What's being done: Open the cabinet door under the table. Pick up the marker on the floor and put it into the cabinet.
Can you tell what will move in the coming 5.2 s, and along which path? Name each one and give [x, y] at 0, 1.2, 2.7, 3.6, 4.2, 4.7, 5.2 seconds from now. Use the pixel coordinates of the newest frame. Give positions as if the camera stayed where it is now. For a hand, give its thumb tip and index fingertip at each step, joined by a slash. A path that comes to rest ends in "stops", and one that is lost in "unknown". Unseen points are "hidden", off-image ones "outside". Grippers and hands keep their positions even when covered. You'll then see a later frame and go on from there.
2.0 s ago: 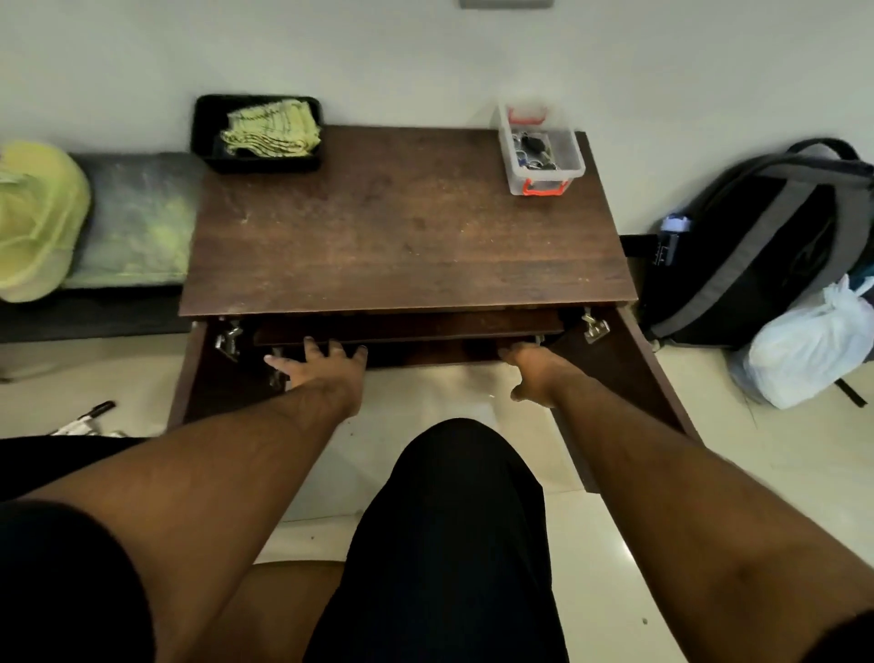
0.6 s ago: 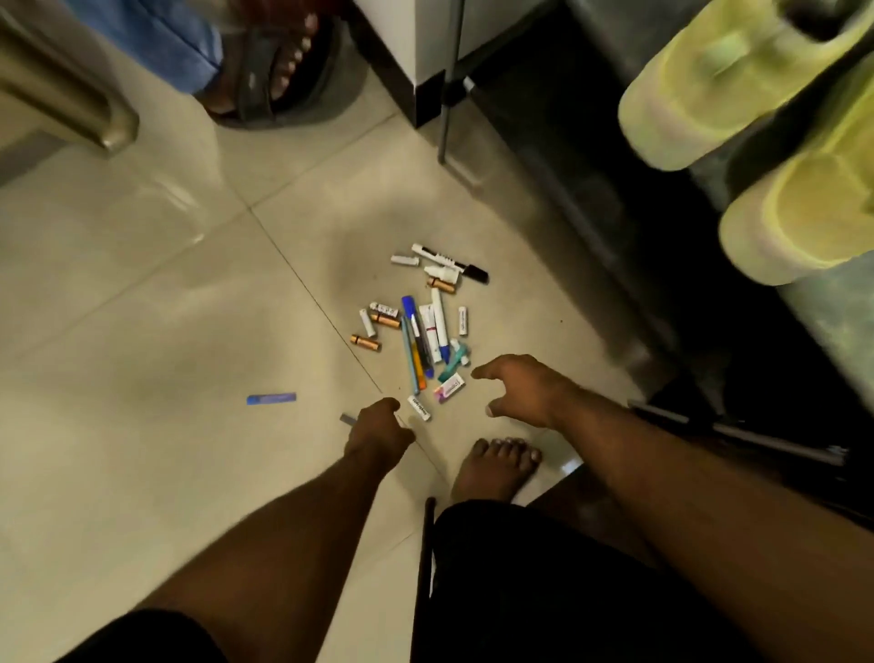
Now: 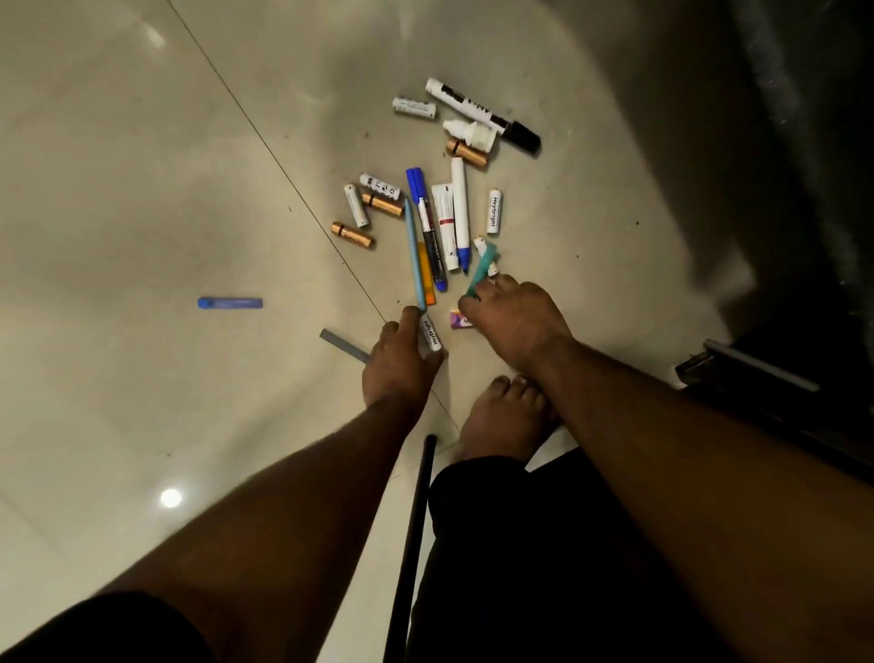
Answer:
white AA battery: [430, 332] outside outside outside stops
pink and white eraser: [462, 319] outside outside outside stops
left hand: [445, 347]/[417, 309] outside outside outside unknown
right hand: [489, 315]/[464, 288] outside outside outside unknown

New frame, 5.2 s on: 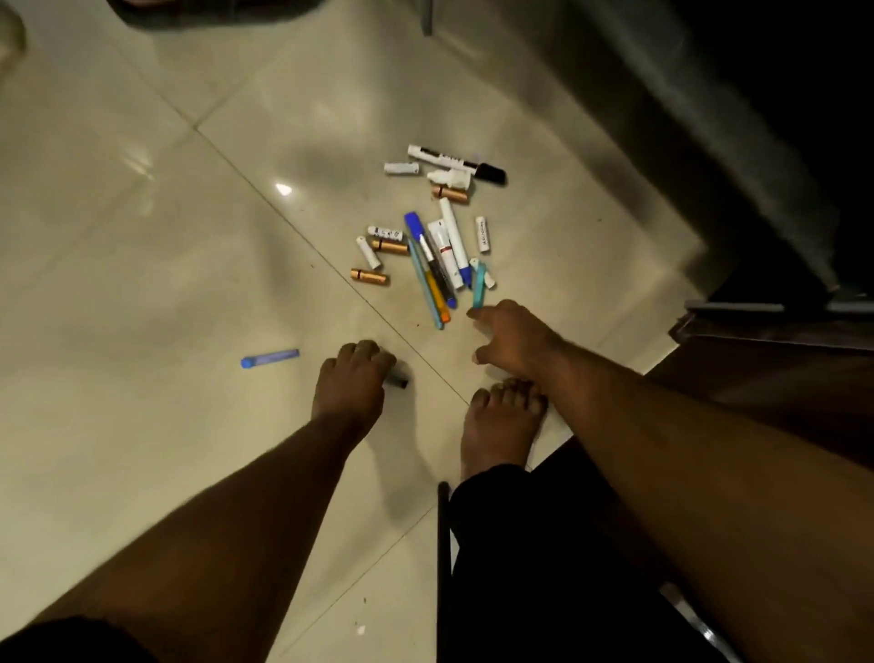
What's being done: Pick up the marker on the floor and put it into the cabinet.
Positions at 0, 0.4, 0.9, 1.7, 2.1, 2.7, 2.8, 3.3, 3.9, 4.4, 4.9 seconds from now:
grey pencil lead case: [392, 379] [392, 355] [674, 298] outside outside outside outside outside hidden hidden hidden
teal pencil lead case: [479, 286] [485, 290] [801, 276] outside outside outside outside outside outside stops
left hand: [374, 381]/[390, 352] [377, 369]/[381, 357] [633, 343]/[636, 317] outside outside outside outside outside outside [330, 303]/[359, 279] [268, 385]/[266, 347]
right hand: [473, 357]/[473, 308] [476, 324]/[480, 318] [783, 353]/[752, 330] outside outside outside outside outside outside [789, 351]/[731, 306] [446, 336]/[431, 314]

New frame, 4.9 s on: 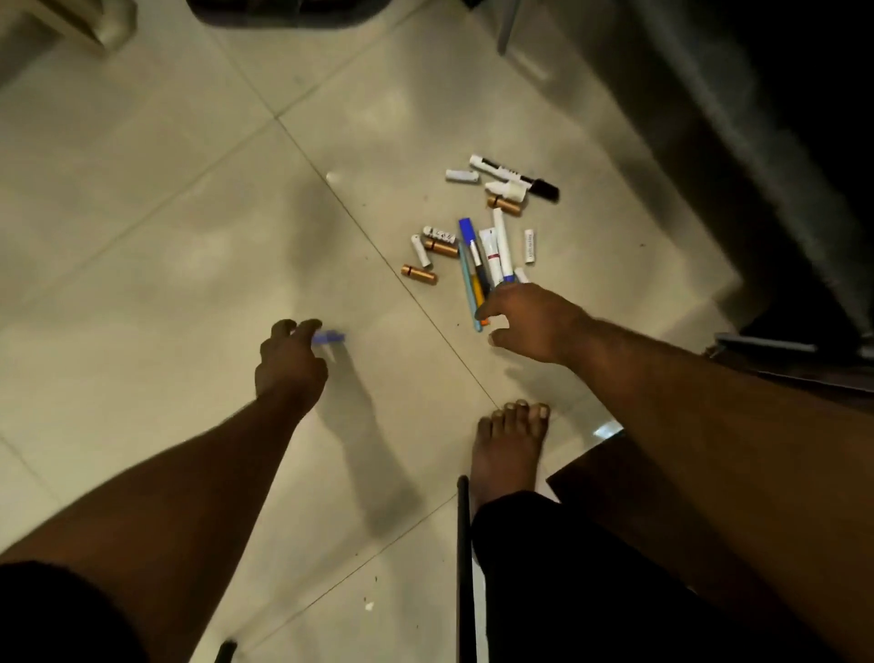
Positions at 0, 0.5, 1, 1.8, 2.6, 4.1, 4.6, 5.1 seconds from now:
blue pencil lead case: [325, 338] [365, 334] [430, 323] [618, 252] outside outside stops
orange pencil lead case: [478, 294] [478, 294] [484, 288] [714, 246] outside outside stops
left hand: [317, 364]/[317, 328] [359, 343]/[355, 345] [430, 337]/[427, 338] [625, 301]/[623, 281] outside outside outside [774, 272]/[777, 254]
right hand: [491, 338]/[477, 316] [464, 326]/[466, 321] [488, 305]/[494, 296] [705, 293]/[746, 278] outside outside outside outside

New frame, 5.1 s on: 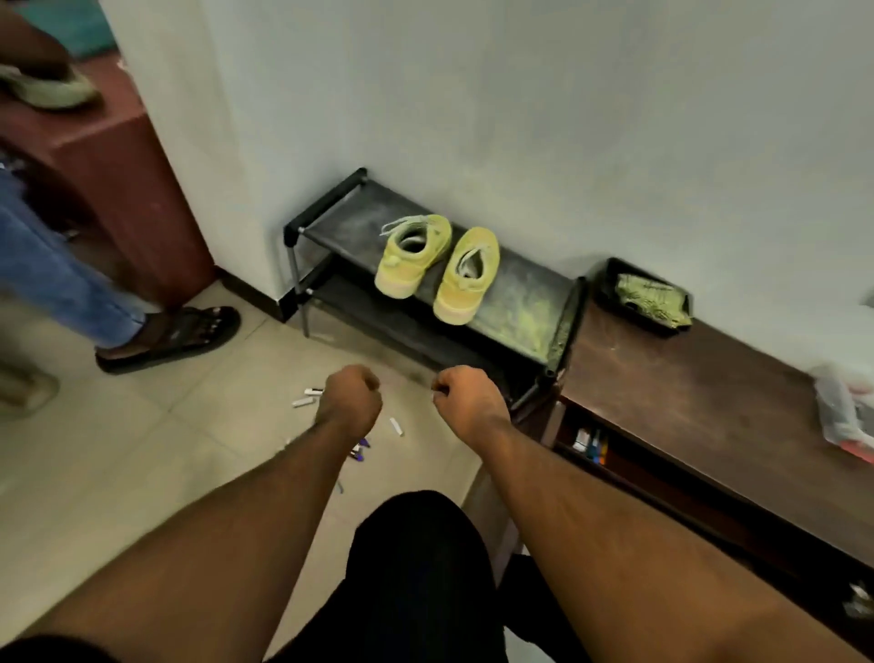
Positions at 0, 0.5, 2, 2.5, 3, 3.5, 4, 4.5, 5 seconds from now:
white AA battery: [360, 426] [360, 426] [641, 497] [653, 519] [626, 473] [616, 459] stops
white AA battery: [396, 427] [396, 427] [704, 506] [666, 524] [644, 483] [626, 464] [619, 462] stops
left hand: [372, 393]/[378, 388] [366, 431]/[357, 425] [644, 526]/[620, 516] [653, 534]/[644, 529] [629, 489]/[629, 476] [609, 469]/[615, 467] [595, 460]/[598, 455] [529, 382]/[539, 381] [289, 472]/[289, 464]
right hand: [438, 395]/[431, 397] [410, 425]/[409, 425] [692, 527]/[704, 533] [654, 540]/[649, 533] [633, 493]/[637, 492] [620, 475]/[624, 469] [635, 485]/[628, 478] [597, 433]/[596, 427] [361, 414]/[358, 411]

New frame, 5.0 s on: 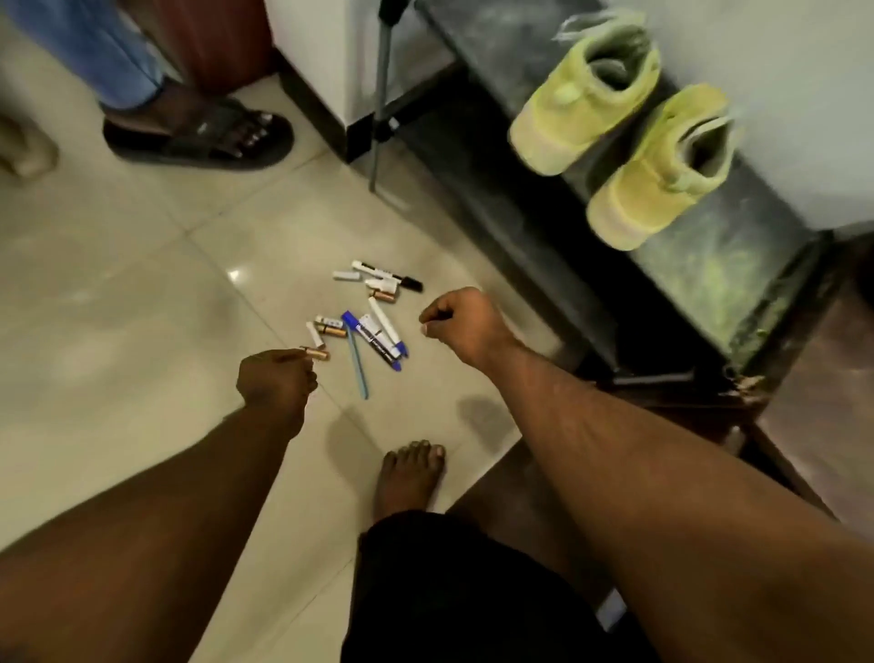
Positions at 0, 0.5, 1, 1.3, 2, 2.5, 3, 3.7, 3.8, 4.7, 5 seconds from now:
copper AA battery: [314, 353] [314, 353] [313, 357] [355, 356] outside [775, 596] [760, 538] [749, 516] stops
copper AA battery: [332, 331] [328, 330] [337, 332] [376, 328] outside [797, 639] [752, 546] [740, 513] [740, 513] hidden hidden
left hand: [311, 369]/[314, 359] [306, 343]/[293, 345] [319, 356]/[314, 349] [354, 351]/[358, 345] outside [763, 610]/[753, 592] [753, 545]/[746, 538] [727, 541]/[715, 532] [723, 541]/[719, 533] [849, 482]/[843, 484] [403, 283]/[404, 287]
right hand: [425, 330]/[421, 323] [345, 348]/[335, 334] [345, 339]/[340, 336] [391, 336]/[387, 332] outside [789, 662]/outside [743, 557]/[754, 559] [751, 524]/[749, 523] [749, 529]/[748, 523] [855, 561]/[818, 539] [485, 310]/[466, 303]

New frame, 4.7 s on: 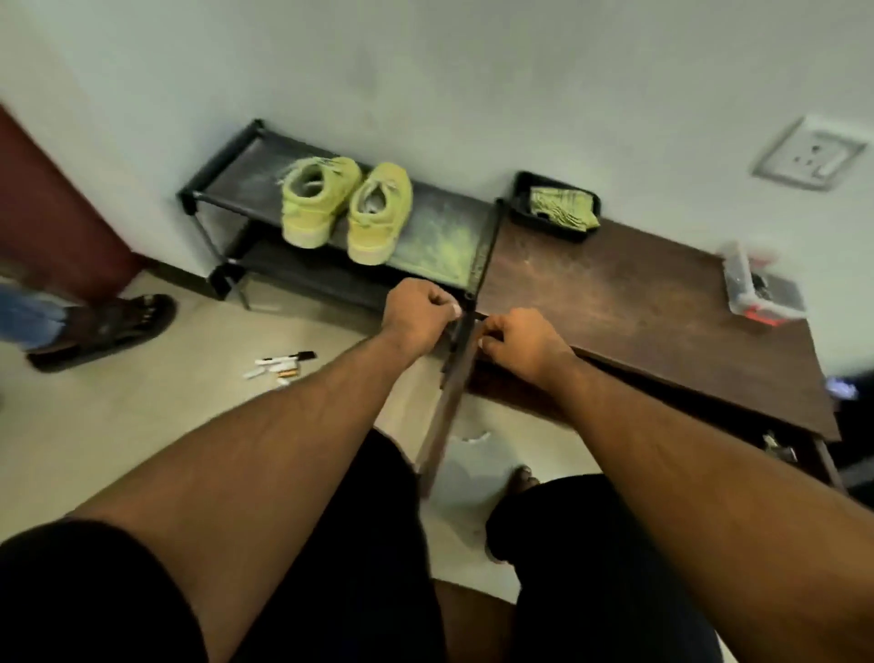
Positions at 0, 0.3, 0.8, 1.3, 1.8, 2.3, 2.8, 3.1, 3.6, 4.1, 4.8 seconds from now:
white AA battery: [250, 422] [250, 422] [250, 422] [241, 428] [268, 402] [428, 293] [602, 397] [596, 388] [581, 378] [578, 378] hidden
white AA battery: [251, 401] [251, 401] [251, 401] [251, 408] [282, 388] [466, 325] [648, 432] [610, 410] [589, 384] [582, 381] hidden
left hand: [458, 309]/[459, 312] [247, 336]/[249, 338] [254, 419]/[251, 426] [248, 427]/[242, 438] [280, 410]/[282, 413] [427, 303]/[427, 310] [603, 416]/[603, 416] [597, 402]/[596, 402] [583, 388]/[574, 388] [571, 387]/[565, 390] [444, 312]/[445, 313]
right hand: [486, 340]/[481, 343] [287, 325]/[282, 328] [288, 372]/[278, 371] [260, 401]/[251, 405] [285, 391]/[284, 389] [450, 341]/[467, 341] [650, 456]/[650, 448] [608, 425]/[609, 423] [587, 395]/[588, 393] [592, 399]/[588, 392] [467, 322]/[457, 319]

